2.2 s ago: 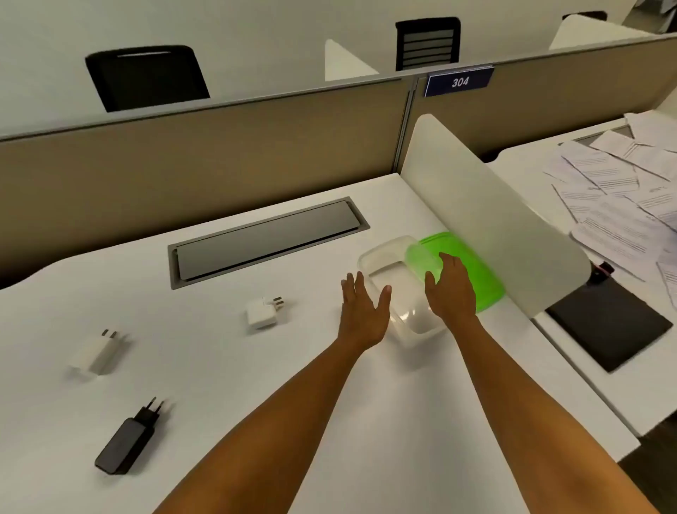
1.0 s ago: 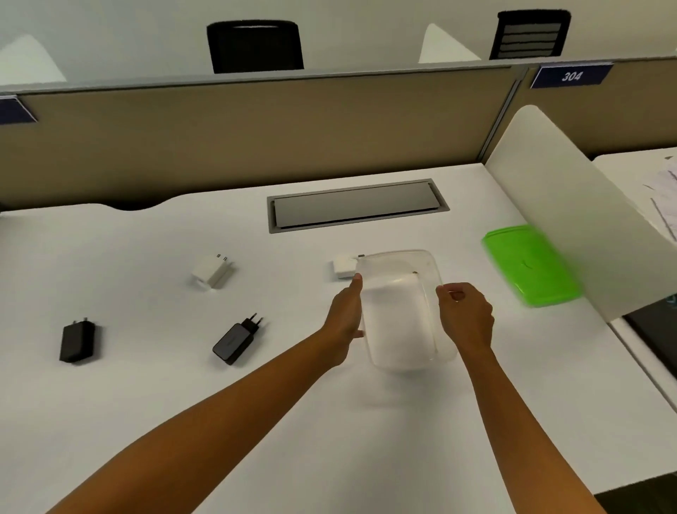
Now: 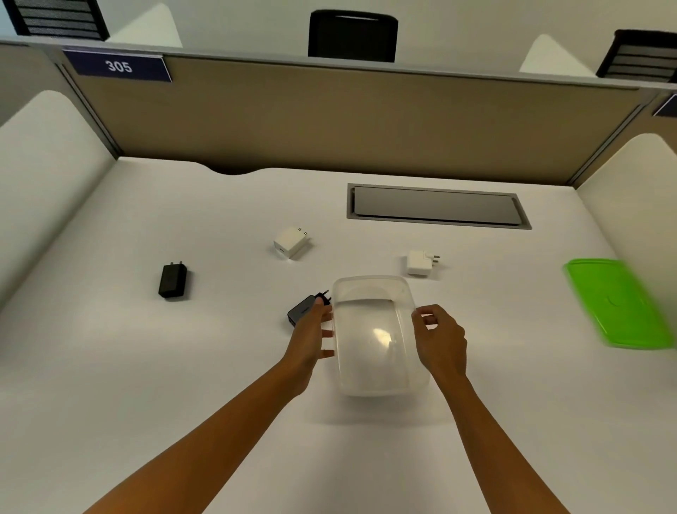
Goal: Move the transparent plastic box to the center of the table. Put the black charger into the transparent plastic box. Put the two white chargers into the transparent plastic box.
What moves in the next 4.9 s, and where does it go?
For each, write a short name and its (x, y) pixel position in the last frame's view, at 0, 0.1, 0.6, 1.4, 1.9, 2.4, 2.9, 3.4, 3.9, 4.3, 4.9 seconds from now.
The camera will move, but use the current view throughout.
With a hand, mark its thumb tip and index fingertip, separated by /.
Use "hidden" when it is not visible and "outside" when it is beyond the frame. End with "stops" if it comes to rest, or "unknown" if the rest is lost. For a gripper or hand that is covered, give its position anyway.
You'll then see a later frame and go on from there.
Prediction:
transparent plastic box: (378, 335) (376, 335) (362, 309) stops
long black charger with label: (305, 308) (305, 308) (305, 308) (290, 310) (332, 291) (372, 349) (369, 369) (366, 369) (356, 343) (357, 349) (357, 349)
left hand: (319, 298)/(337, 306) (316, 301)/(331, 306) (260, 333)/(247, 311) stops
right hand: (419, 313)/(419, 313) (417, 311)/(420, 312) (350, 278)/(354, 266) (299, 313)/(289, 302) (328, 294)/(324, 271) (370, 360)/(376, 341) (370, 376)/(366, 352) (384, 387)/(368, 359) (348, 362)/(352, 322) (416, 254)/(435, 253) (408, 258)/(430, 243)

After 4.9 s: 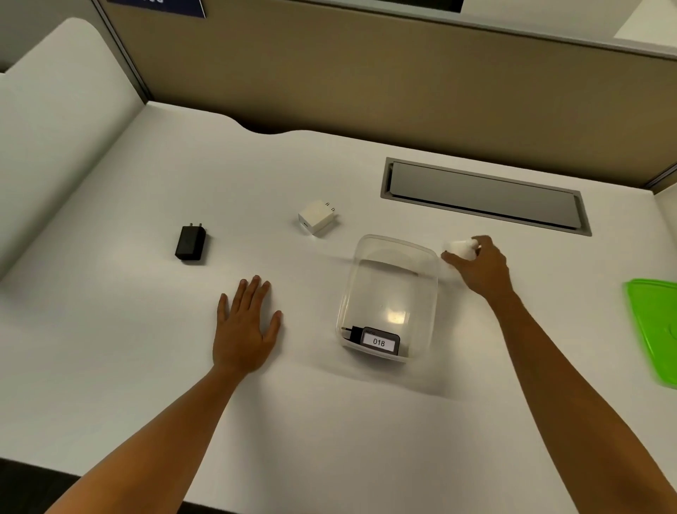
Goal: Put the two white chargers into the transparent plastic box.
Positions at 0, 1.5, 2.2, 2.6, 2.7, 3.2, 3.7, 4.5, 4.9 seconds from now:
white charger: (461, 250) (378, 320) stops
white charger: (317, 217) (317, 217) (309, 223) (309, 220) (316, 206) (394, 285) (386, 290) stops
left hand: (275, 313)/(264, 283) (275, 313)/(263, 283) (275, 311)/(262, 282) (275, 311)/(262, 282) (275, 312)/(262, 283) (275, 312)/(263, 284) (275, 313)/(263, 284) (261, 314)/(254, 286) (186, 306)/(177, 283)
right hand: (444, 254)/(473, 239) (360, 276)/(359, 264) (300, 196)/(332, 211) (298, 201)/(320, 205) (302, 196)/(329, 193) (390, 303)/(391, 266) (384, 306)/(382, 273) (389, 243)/(374, 244) (283, 244)/(273, 241)

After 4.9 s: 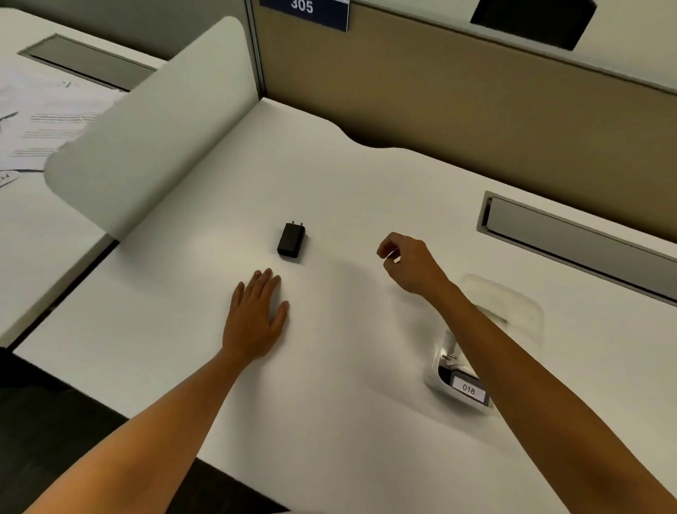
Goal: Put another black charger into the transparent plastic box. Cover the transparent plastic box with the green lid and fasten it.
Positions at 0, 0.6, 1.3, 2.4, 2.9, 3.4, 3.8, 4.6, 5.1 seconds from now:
small black charger: (291, 240) (291, 236) (353, 257) (486, 308) (481, 309) (484, 310) stops
left hand: (282, 302)/(274, 276) (282, 301)/(271, 276) (281, 301)/(271, 277) (397, 317)/(392, 287) (397, 317)/(393, 286) (397, 317)/(393, 287) (410, 299)/(404, 281) (636, 374)/(643, 349) (619, 384)/(631, 361)
right hand: (390, 263)/(380, 257) (268, 241)/(303, 220) (349, 273)/(358, 242) (492, 322)/(488, 295) (506, 326)/(488, 302) (506, 333)/(497, 300) (560, 324)/(557, 309) outside outside

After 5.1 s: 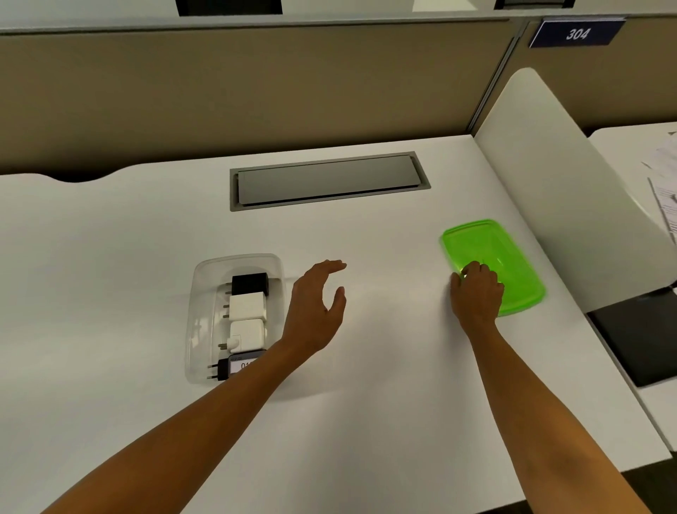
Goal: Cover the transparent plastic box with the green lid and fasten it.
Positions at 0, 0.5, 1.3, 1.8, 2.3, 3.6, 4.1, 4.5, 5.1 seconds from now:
green plastic lid: (493, 266) (406, 268) (269, 296) (259, 304) (262, 308) (261, 308) (259, 307) stops
left hand: (339, 289)/(342, 265) (322, 298)/(326, 276) (195, 308)/(191, 294) (184, 324)/(181, 304) (188, 290)/(192, 287) (192, 259)/(195, 290) (192, 258)/(193, 289) (189, 260)/(188, 291) (179, 321)/(185, 360)
right hand: (459, 280)/(468, 280) (392, 260)/(399, 268) (294, 297)/(296, 281) (268, 310)/(279, 286) (270, 275)/(282, 269) (274, 248)/(280, 274) (275, 248)/(279, 275) (273, 256)/(283, 286) (278, 313)/(285, 348)

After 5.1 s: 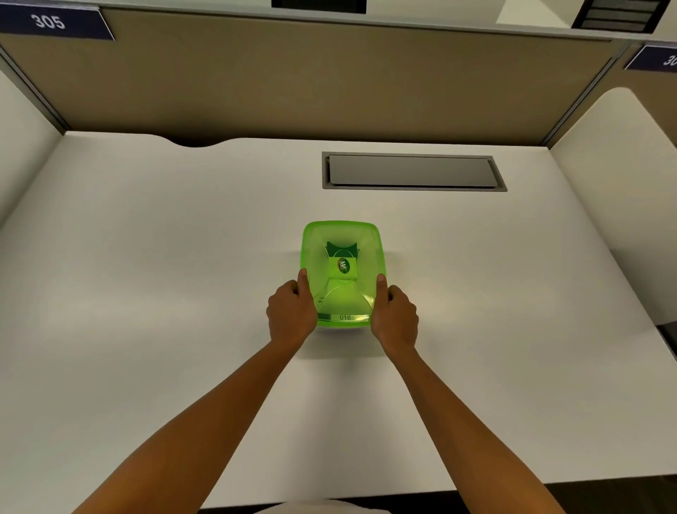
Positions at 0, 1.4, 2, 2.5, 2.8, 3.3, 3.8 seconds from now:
transparent plastic box: (344, 278) (348, 270) (355, 281) (355, 281) (354, 281) (353, 275) (335, 226)
green plastic lid: (344, 272) (349, 264) (355, 275) (355, 275) (354, 275) (353, 269) (335, 219)
left hand: (301, 270)/(302, 303) (287, 249)/(281, 264) (305, 235)/(302, 270) (302, 238)/(296, 268) (298, 243)/(295, 266) (307, 268)/(304, 256) (293, 218)/(286, 209)
right hand: (384, 276)/(385, 308) (394, 220)/(403, 232) (412, 248)/(411, 283) (412, 249)/(413, 281) (411, 251)/(415, 281) (402, 271)/(400, 262) (384, 223)/(382, 216)

